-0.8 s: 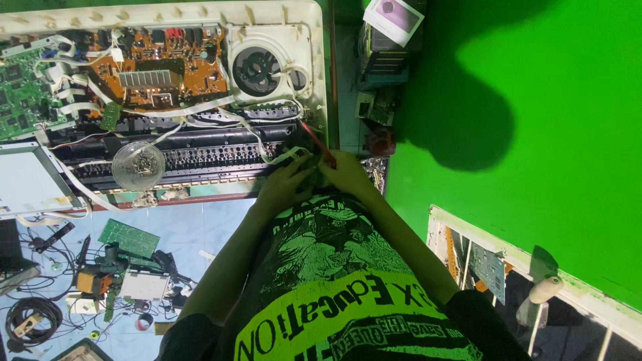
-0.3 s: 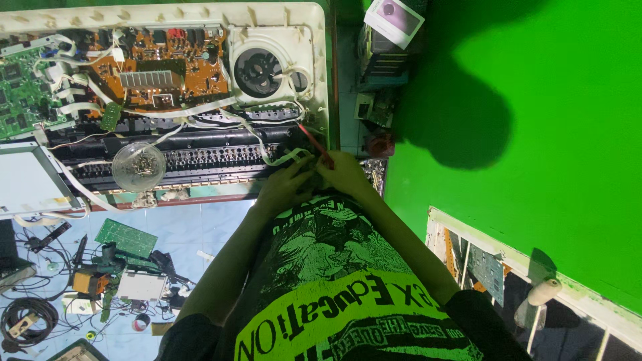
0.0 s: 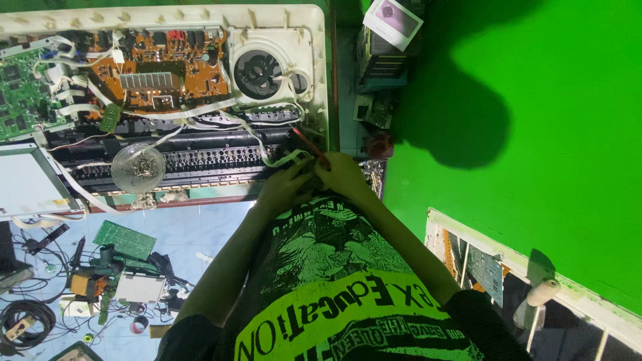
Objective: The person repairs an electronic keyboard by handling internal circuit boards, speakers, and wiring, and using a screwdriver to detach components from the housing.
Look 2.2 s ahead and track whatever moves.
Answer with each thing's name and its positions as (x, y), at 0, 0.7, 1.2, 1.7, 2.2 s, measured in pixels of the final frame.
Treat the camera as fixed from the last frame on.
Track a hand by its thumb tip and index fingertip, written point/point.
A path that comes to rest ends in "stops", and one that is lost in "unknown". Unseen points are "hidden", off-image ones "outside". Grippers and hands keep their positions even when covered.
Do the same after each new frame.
left hand: (310, 197)/(312, 173) (308, 195)/(309, 178) (310, 196)/(309, 176) (307, 172)/(301, 169) (310, 178)/(303, 158)

